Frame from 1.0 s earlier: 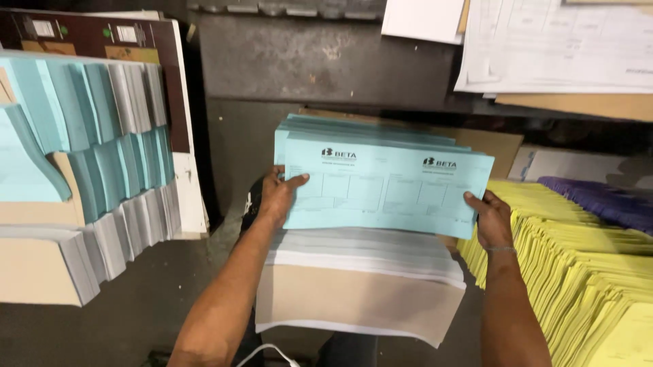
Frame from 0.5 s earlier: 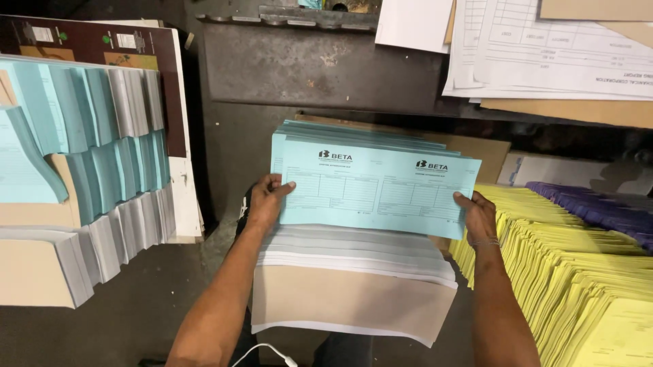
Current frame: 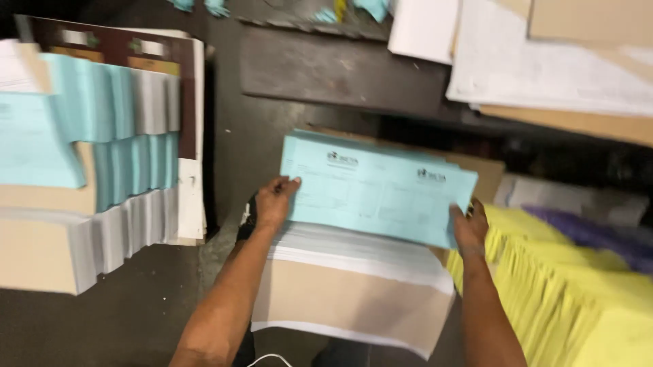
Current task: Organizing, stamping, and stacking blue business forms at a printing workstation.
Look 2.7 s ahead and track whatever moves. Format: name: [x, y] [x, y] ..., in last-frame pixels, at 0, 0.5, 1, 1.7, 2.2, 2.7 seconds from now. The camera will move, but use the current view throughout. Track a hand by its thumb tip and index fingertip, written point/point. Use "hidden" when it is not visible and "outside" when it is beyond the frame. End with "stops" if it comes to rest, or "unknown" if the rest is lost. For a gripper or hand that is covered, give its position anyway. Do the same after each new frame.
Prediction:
bundle of blue BETA business forms: [379, 192] [602, 131] stops
left hand: [298, 182]/[285, 178] outside/[165, 355] outside outside outside outside
right hand: [454, 205]/[473, 199] [490, 275]/[517, 261] [378, 320]/[386, 297] [132, 262]/[154, 244] outside outside

